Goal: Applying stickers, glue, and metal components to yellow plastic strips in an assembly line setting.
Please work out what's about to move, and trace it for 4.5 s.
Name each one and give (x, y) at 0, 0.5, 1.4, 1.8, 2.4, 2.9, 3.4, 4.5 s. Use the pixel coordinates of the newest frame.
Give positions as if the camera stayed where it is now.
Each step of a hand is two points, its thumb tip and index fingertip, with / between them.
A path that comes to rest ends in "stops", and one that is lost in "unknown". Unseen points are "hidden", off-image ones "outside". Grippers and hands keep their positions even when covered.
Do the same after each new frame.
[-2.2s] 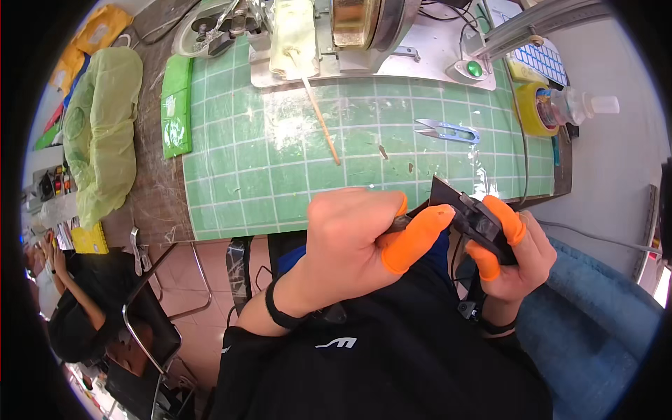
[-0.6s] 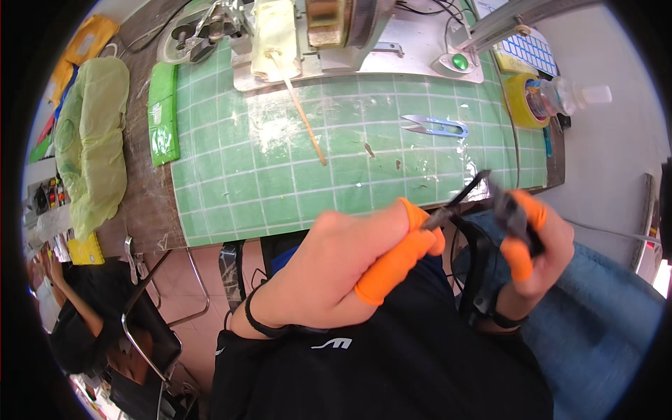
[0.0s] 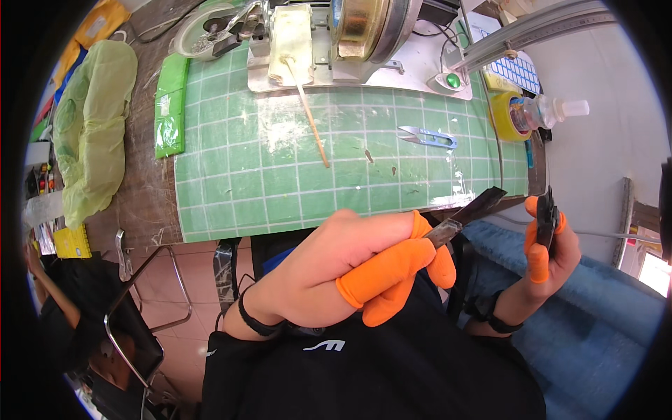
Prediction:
slim black utility knife: (454, 224) (442, 212) (383, 214) (378, 203) (398, 226) (453, 245) (393, 205) (462, 147)
chunky black box cutter: (546, 219) (525, 219) (544, 184) (538, 168) (521, 167) stops
left hand: (430, 242)/(439, 277) (410, 228)/(425, 279) (378, 226)/(389, 198) (375, 220)/(379, 199) (375, 237)/(390, 214) (442, 249)/(460, 227) (384, 233)/(392, 199) (241, 234)/(225, 169)
right hand: (529, 249)/(535, 208) (506, 253)/(516, 204) (550, 200)/(546, 194) (539, 190)/(537, 182) (524, 171)/(527, 163) (546, 175)/(549, 164) (418, 244)/(417, 222) (452, 159)/(439, 149)

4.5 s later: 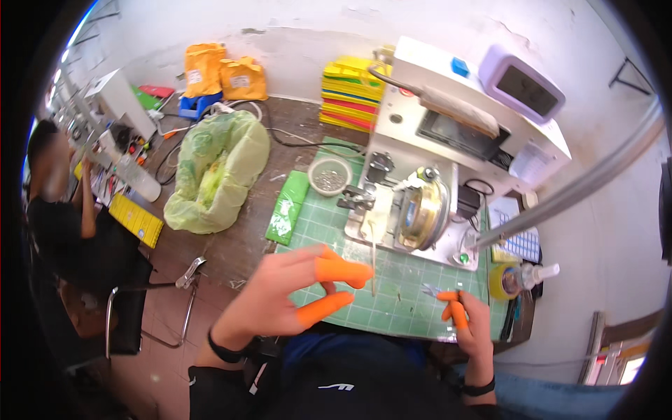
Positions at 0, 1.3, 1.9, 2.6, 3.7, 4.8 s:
slim black utility knife: (458, 299) (421, 301) (427, 308) (415, 295) hidden (421, 297)
plain yellow plastic strip: (352, 65) (359, 63) (355, 59) (187, 156) (271, 269) (247, 276)
yellow plastic strip with numbered sections: hidden hidden hidden (194, 161) (297, 308) (297, 308)
left hand: (353, 304)/(365, 281) (334, 77)/(345, 50) (339, 65)/(341, 52) (145, 218)/(133, 200) (230, 292)/(204, 265) (275, 333)/(253, 274)
right hand: (450, 306)/(444, 299) (431, 312)/(433, 304) (448, 309)/(454, 306) (403, 324)/(403, 308) (331, 306)/(326, 268) (300, 351)/(293, 296)

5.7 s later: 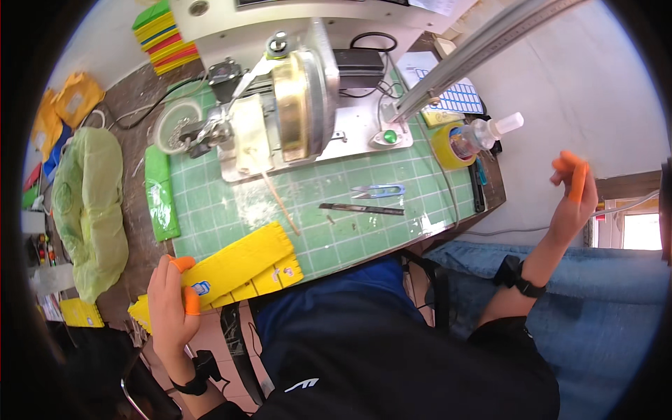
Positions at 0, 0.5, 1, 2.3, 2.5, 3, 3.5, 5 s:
plain yellow plastic strip: (220, 273) (217, 259) (214, 268) (202, 274) stops
sheet of blue-bordered labels: (454, 97) (454, 97) hidden (248, 241) (233, 256) (233, 286) (244, 271) (391, 267)
left hand: (189, 298)/(188, 268) (193, 290)/(173, 263) (149, 324)/(135, 313) (314, 338)/(290, 314) (322, 336)/(298, 308) (315, 349)/(280, 302) (303, 331)/(281, 293) (313, 337)/(301, 327)
right hand: (564, 164)/(555, 150) (486, 100)/(477, 79) (494, 78)/(489, 69) (332, 331)/(333, 302) (327, 331)/(340, 284) (321, 317)/(315, 296) (326, 297)/(320, 287) (310, 350)/(256, 267)

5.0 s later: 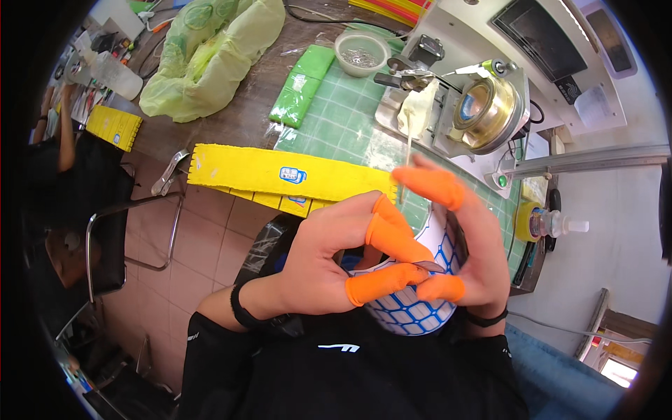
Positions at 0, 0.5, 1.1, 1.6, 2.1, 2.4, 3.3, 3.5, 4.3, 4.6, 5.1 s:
plain yellow plastic strip: (293, 173) (293, 173) (293, 173) (293, 173) (293, 173) (293, 173) (290, 155) stops
sheet of blue-bordered labels: (420, 289) (400, 281) (419, 280) (403, 273) (374, 265) (371, 265) (382, 272) (398, 270) (364, 245) (326, 259) (387, 225)
small blue-bordered sticker: (428, 267) (414, 220) (403, 238) (328, 206) (290, 175) (289, 174) (292, 155) (287, 152) stops
small blue-bordered sticker: hidden hidden hidden hidden hidden hidden hidden hidden (280, 228) (336, 244) (391, 222)
left hand: (408, 281)/(414, 263) (390, 255)/(407, 221) (379, 256)/(388, 222) (313, 209)/(301, 181) (279, 179)/(265, 166) (279, 177)/(270, 162) (281, 184)/(289, 161) (314, 215)/(310, 172) (294, 256)/(291, 193) (321, 255)/(307, 200) (379, 254)/(376, 227)
right hand: (402, 291)/(422, 189) (417, 244)/(429, 196) (412, 248)/(423, 234) (405, 247)/(408, 204) (366, 232)/(357, 191) (364, 234)/(355, 191) (378, 250)/(370, 227) (386, 240)/(380, 221) (462, 212)/(466, 200) (440, 264)/(444, 200) (391, 259)/(404, 238)

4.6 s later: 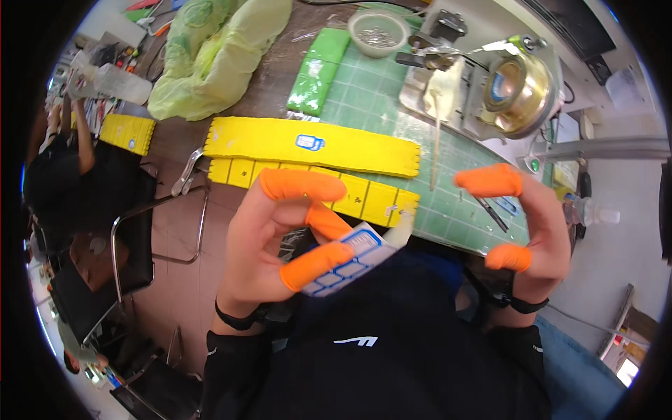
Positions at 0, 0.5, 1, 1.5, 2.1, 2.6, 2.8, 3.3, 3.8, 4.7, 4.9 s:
plain yellow plastic strip: (313, 143) (313, 143) (313, 143) (313, 143) (313, 143) (313, 143) (313, 143) (313, 143) (313, 143) (328, 141) (314, 152)
sheet of blue-bordered labels: (352, 259) (417, 220) (406, 246) (429, 223) (429, 229) (436, 232) (438, 235) (648, 291) (624, 190) (593, 182) (593, 182)
small blue-bordered sticker: (362, 243) (421, 217) (411, 243) (307, 201) (322, 188) stops
left hand: (347, 254)/(329, 197) (409, 252)/(406, 225) (391, 272)/(394, 239) (293, 214)/(294, 197) (312, 191)/(315, 179) (316, 186)/(303, 180) (322, 203)/(309, 187) (319, 236)/(326, 187) (289, 217)/(298, 174) (316, 176)/(318, 113) (308, 176)/(306, 120)
right hand: (473, 262)/(478, 191) (422, 257)/(436, 236) (424, 264)/(419, 257) (464, 243)/(480, 223) (459, 249)/(476, 231) (458, 250)/(470, 233) (459, 253)/(472, 235) (633, 324)/(646, 311) (626, 181)/(636, 162) (575, 227)/(581, 213) (573, 215)/(580, 203)

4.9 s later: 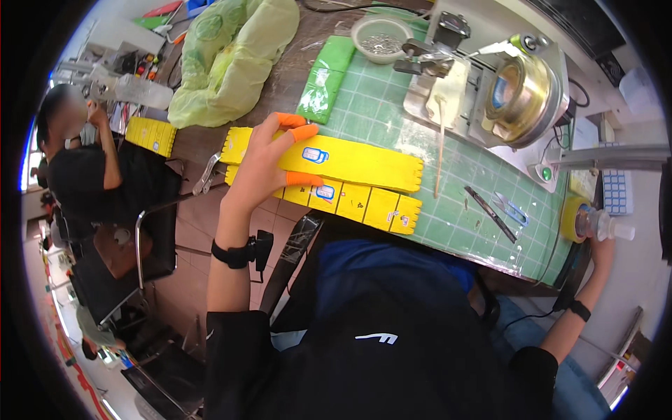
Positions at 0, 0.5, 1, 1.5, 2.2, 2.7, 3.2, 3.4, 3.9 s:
plain yellow plastic strip: (322, 157) (317, 173) (328, 190) (326, 179) (315, 184) (311, 175) (265, 186) stops
small blue-bordered sticker: (313, 154) (311, 171) (318, 188) (317, 175) (306, 181) (312, 175) (281, 193) (273, 190) (274, 190)
thin pen: hidden (647, 302) (643, 322) (646, 293) hidden hidden hidden hidden hidden
left hand: (317, 180)/(313, 127) (318, 199)/(316, 140) (308, 207)/(324, 158) (308, 197)/(323, 149) (305, 209)/(316, 152) (244, 181)/(232, 138) (243, 178)/(236, 140) (239, 176)/(232, 141) (220, 170)/(201, 152)
right hand: (593, 226)/(601, 214) (647, 304)/(652, 291) unknown

